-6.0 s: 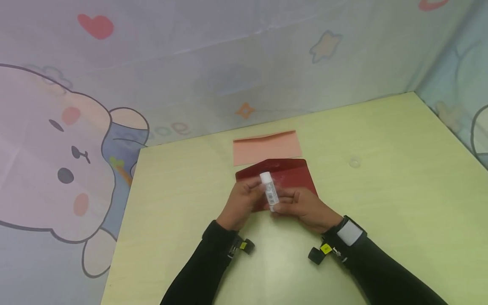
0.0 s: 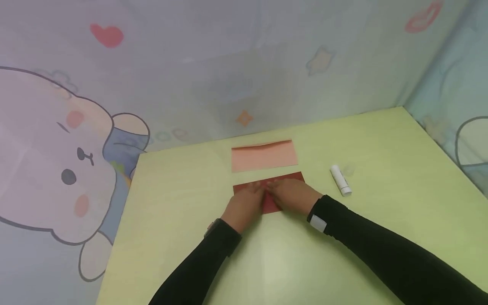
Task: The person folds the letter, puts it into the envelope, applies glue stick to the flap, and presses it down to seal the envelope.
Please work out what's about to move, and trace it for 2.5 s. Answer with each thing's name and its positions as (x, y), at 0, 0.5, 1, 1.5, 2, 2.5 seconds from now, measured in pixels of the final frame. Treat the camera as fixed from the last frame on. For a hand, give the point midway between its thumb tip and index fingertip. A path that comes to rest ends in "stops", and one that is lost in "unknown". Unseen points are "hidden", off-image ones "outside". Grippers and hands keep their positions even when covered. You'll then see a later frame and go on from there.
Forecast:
dark red envelope: (270, 195) (270, 194) (271, 194) (271, 192) (270, 193) (268, 182)
left hand: (267, 191) (262, 191) (263, 193) (257, 194) (253, 200) (259, 196)

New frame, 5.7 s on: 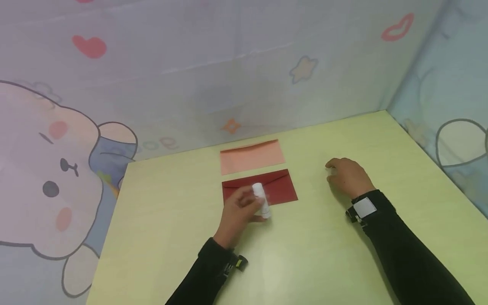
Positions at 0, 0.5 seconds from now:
clear glue stick cap: (332, 171) (281, 182)
right hand: (325, 172) (284, 181)

